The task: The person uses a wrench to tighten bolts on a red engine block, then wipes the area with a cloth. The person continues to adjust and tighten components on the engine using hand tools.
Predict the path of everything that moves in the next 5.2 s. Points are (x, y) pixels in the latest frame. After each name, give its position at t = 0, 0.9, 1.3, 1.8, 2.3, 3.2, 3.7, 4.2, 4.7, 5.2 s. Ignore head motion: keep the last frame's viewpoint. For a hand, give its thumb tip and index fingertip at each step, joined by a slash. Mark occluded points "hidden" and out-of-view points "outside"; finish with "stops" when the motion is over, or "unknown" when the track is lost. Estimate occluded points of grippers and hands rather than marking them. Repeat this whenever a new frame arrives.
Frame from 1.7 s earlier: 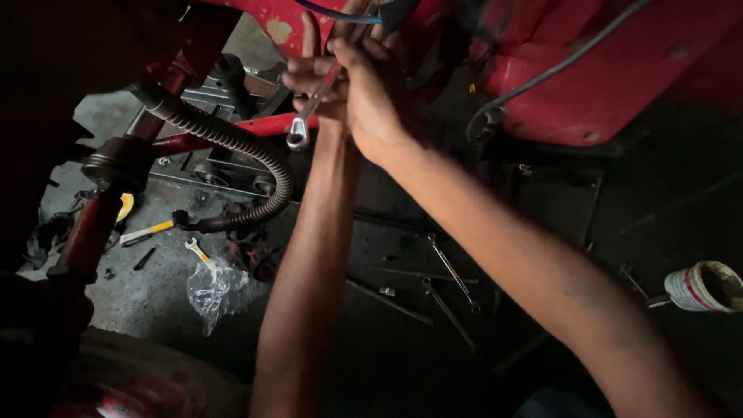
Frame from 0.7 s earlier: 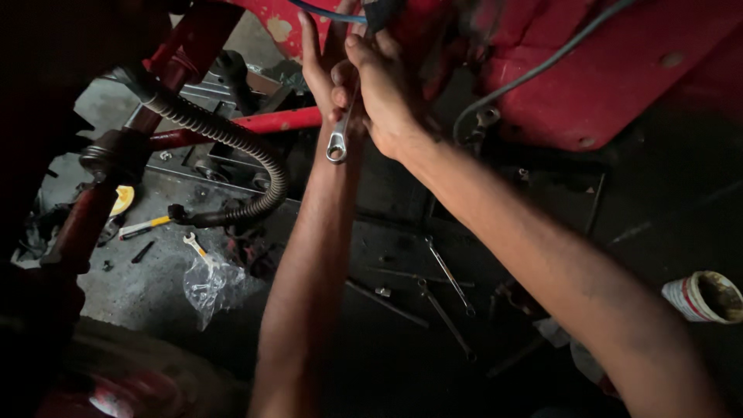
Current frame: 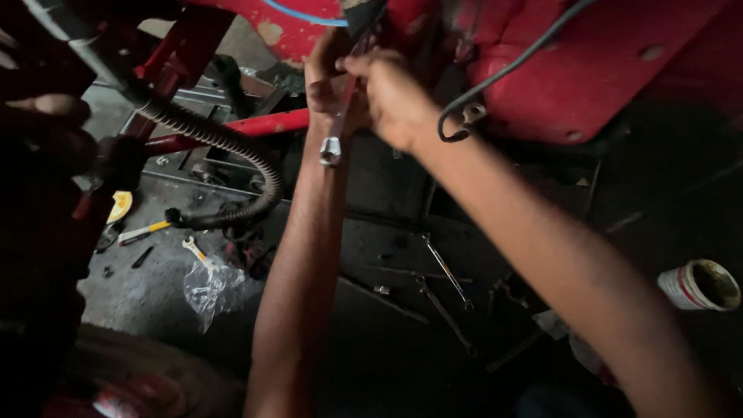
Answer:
long silver ring wrench: (348, 93) (367, 74) (335, 28) (373, 58) (403, 80) (347, 32) (348, 28) (362, 42) (365, 51) (382, 60)
left hand: (331, 31)/(365, 21) (359, 58)/(370, 26) (375, 76)/(377, 48) (375, 89)/(372, 68) (371, 61)/(405, 9) (445, 54)/(435, 24) (443, 52)/(436, 13) (367, 60)/(360, 37) (342, 61)/(344, 49) (282, 31)/(290, 4)
right hand: (344, 50)/(335, 55) (392, 33)/(411, 18) (367, 6)/(333, 4) (390, 17)/(356, 33) (412, 58)/(401, 60) (342, 24)/(321, 22) (344, 25)/(323, 28) (353, 32)/(348, 35) (368, 39)/(369, 46) (381, 40)/(361, 44)

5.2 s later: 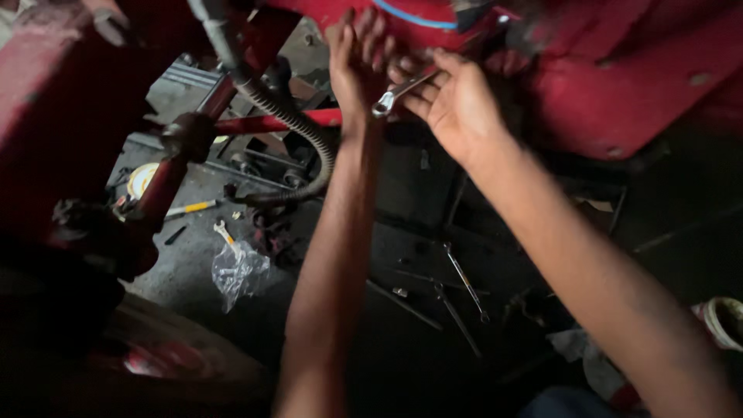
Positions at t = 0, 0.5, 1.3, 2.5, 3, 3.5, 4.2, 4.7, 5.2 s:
long silver ring wrench: (435, 67) (368, 90) (321, 53) (347, 76) (290, 42) (291, 44) (289, 47) (277, 45) (284, 43)
left hand: (343, 36)/(351, 12) (321, 12)/outside (300, 37)/(324, 4) (285, 39)/(308, 9) (291, 61)/(292, 44) (300, 55)/(294, 61) (327, 67)/(339, 74) (333, 73)/(340, 74) (334, 79)/(338, 73)
right hand: (437, 50)/(419, 52) (371, 71)/(357, 73) (315, 41)/(308, 47) (354, 74)/(339, 80) (291, 37)/(282, 47) (293, 42)/(283, 52) (292, 45)/(279, 50) (274, 46)/(265, 45) (281, 38)/(271, 37)

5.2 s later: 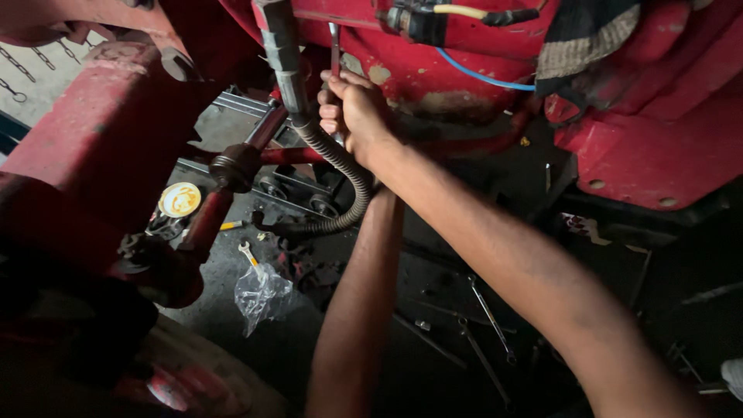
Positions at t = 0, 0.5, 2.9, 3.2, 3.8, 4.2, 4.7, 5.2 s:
long silver ring wrench: (337, 81) (350, 84) hidden hidden (508, 337) (464, 386) stops
white and red cloth rag: (593, 383) (593, 383) (593, 383) (593, 383) (593, 383) (593, 383) (653, 368) (620, 349)
left hand: (374, 112)/(377, 107) (366, 106)/(363, 92) (366, 127)/(352, 103) (381, 131)/(366, 110) (435, 280)/(430, 273) (468, 295)/(464, 292) (540, 334)/(533, 310) (530, 342)/(543, 326)

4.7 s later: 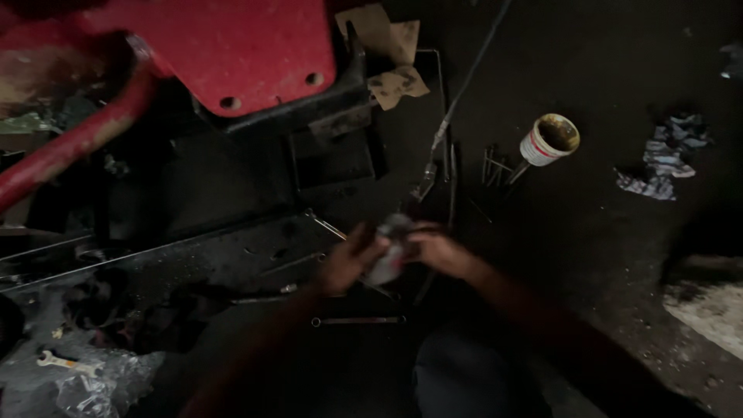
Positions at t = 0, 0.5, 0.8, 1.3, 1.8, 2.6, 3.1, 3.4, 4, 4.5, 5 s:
white and red cloth rag: (389, 250) (400, 229) (327, 242) (259, 306) (265, 322) stops
left hand: (374, 242)/(363, 222) (381, 249)/(381, 228) (327, 242)/(322, 235) (277, 287)/(272, 267) (265, 253)/(267, 240) (297, 231)/(298, 219) (245, 202)/(259, 182) (138, 137)/(141, 121) (76, 83)/(90, 77) (61, 74)/(74, 71) (117, 71)/(136, 50)
right hand: (430, 236)/(413, 235) (347, 246)/(340, 234) (353, 244)/(347, 238) (358, 258)/(357, 255) (337, 267)/(339, 265) (326, 250)/(325, 235) (275, 194)/(270, 190) (209, 169)/(199, 118) (121, 136)/(124, 47) (99, 146)/(98, 54) (110, 120)/(125, 50)

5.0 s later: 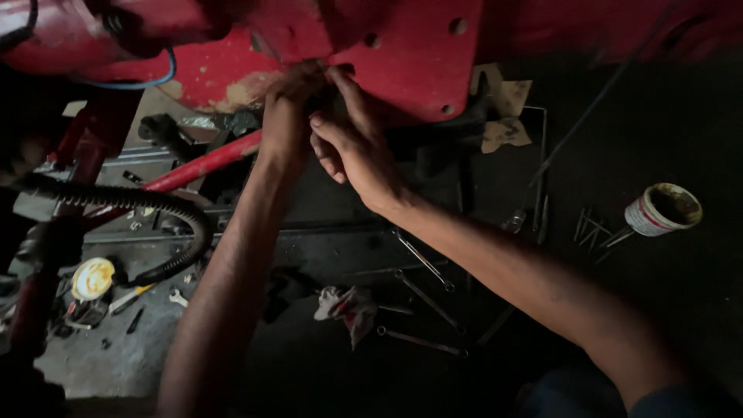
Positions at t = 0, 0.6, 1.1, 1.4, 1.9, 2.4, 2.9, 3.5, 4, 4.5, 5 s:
left hand: (312, 79)/(326, 65) (316, 67)/(326, 81) (308, 75)/(322, 94) (312, 75)/(325, 94) (316, 70)/(329, 86) (316, 72)/(321, 81) (331, 71)/(340, 78) (343, 62)/(357, 59) (344, 71)/(363, 62) (343, 67)/(360, 58) (338, 65)/(348, 55)
right hand: (318, 119)/(330, 66) (322, 118)/(338, 66) (323, 122)/(336, 72) (321, 121)/(337, 71) (330, 121)/(344, 73) (314, 127)/(347, 80) (333, 121)/(356, 80) (345, 126)/(366, 84) (345, 123)/(374, 75) (341, 116)/(366, 63) (339, 117)/(362, 60)

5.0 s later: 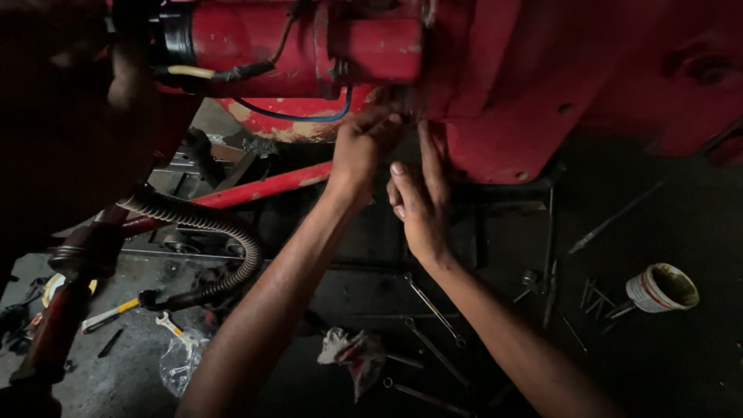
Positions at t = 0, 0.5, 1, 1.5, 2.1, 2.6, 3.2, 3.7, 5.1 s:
left hand: (394, 120)/(403, 111) (409, 113)/(409, 115) (409, 115)/(410, 121) (406, 123)/(405, 120) (403, 123)/(404, 127) (401, 119)/(401, 116) (396, 125)/(399, 119) (395, 121)/(399, 113) (395, 131)/(397, 125)
right hand: (396, 167)/(421, 120) (401, 171)/(426, 120) (396, 173)/(419, 120) (390, 176)/(418, 124) (391, 179)/(419, 124) (392, 179)/(420, 126) (386, 179)/(415, 127) stops

